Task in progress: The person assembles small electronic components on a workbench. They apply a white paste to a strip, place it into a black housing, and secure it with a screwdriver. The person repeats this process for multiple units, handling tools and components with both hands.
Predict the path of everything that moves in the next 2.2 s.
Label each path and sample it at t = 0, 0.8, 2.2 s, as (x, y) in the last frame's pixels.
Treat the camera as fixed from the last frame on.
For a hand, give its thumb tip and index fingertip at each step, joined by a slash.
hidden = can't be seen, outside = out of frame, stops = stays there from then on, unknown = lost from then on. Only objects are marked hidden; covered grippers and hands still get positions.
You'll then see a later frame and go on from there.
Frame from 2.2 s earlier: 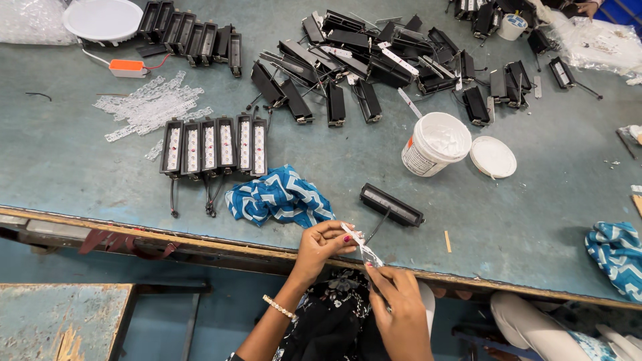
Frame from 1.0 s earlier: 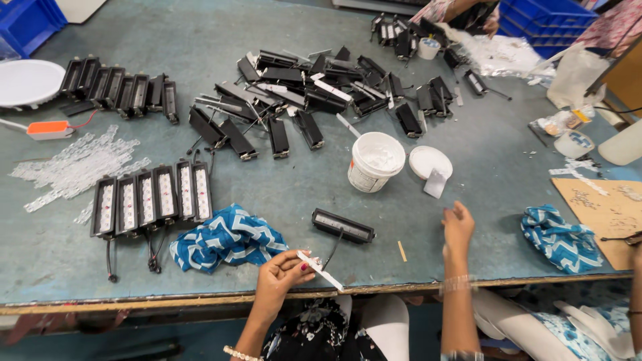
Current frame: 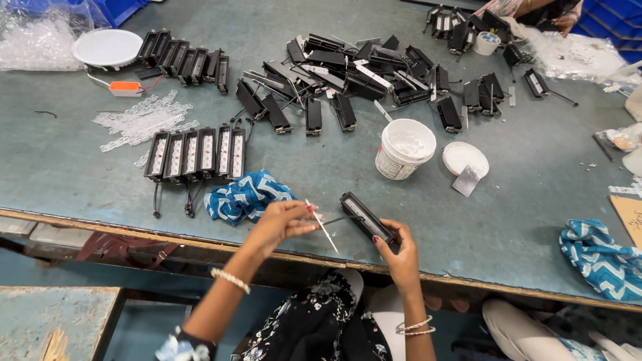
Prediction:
white LED strip: (322, 227) (345, 202) (391, 205)
black light housing: (368, 221) (351, 228) (360, 227)
left hand: (307, 207)/(315, 210) (343, 176)/(336, 182) (305, 171)/(347, 194)
right hand: (377, 238)/(381, 223) (333, 239)/(356, 222) (402, 231)/(413, 221)

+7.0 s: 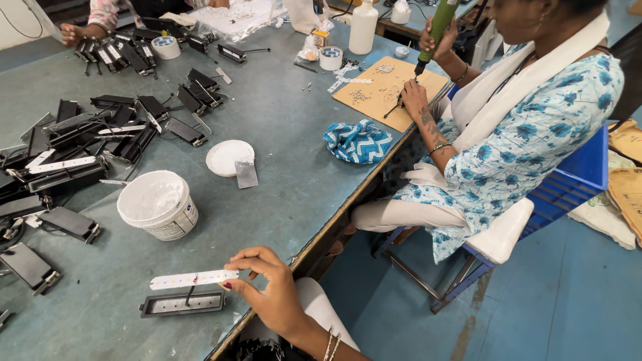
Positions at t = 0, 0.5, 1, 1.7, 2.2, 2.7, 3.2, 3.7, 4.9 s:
white LED strip: (195, 279) (200, 276) (203, 273) (201, 272) (203, 280) (237, 259) (237, 239) (256, 225) (266, 226)
black light housing: (184, 303) (184, 303) (184, 303) (184, 303) (191, 306) (198, 334) (221, 331) (225, 304) (202, 324)
right hand: (227, 284)/(226, 268) (231, 282)/(231, 266) (234, 280)/(233, 264) (236, 277)/(234, 262) (234, 281)/(231, 269) (269, 265)/(262, 252) (267, 240)/(263, 236) (281, 234)/(279, 233) (289, 229)/(288, 230)

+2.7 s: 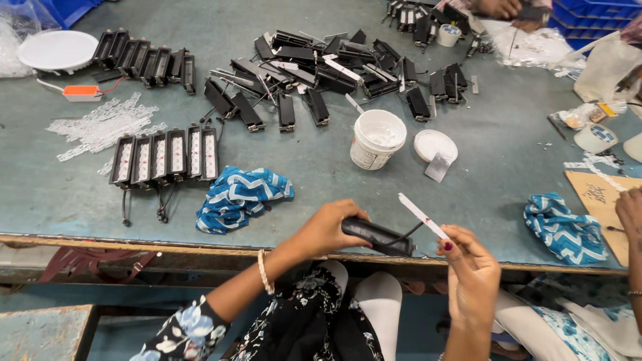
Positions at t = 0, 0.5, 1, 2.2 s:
white LED strip: (424, 218) (408, 205) (417, 208) (416, 215)
black light housing: (377, 237) (357, 249) (363, 236) (355, 233)
left hand: (366, 245)/(364, 223) (354, 240)/(350, 220) (363, 213)/(346, 194) (348, 245)/(345, 238)
right hand: (446, 243)/(445, 230) (429, 225)/(425, 220) (429, 231)/(426, 229) (432, 234)/(427, 234)

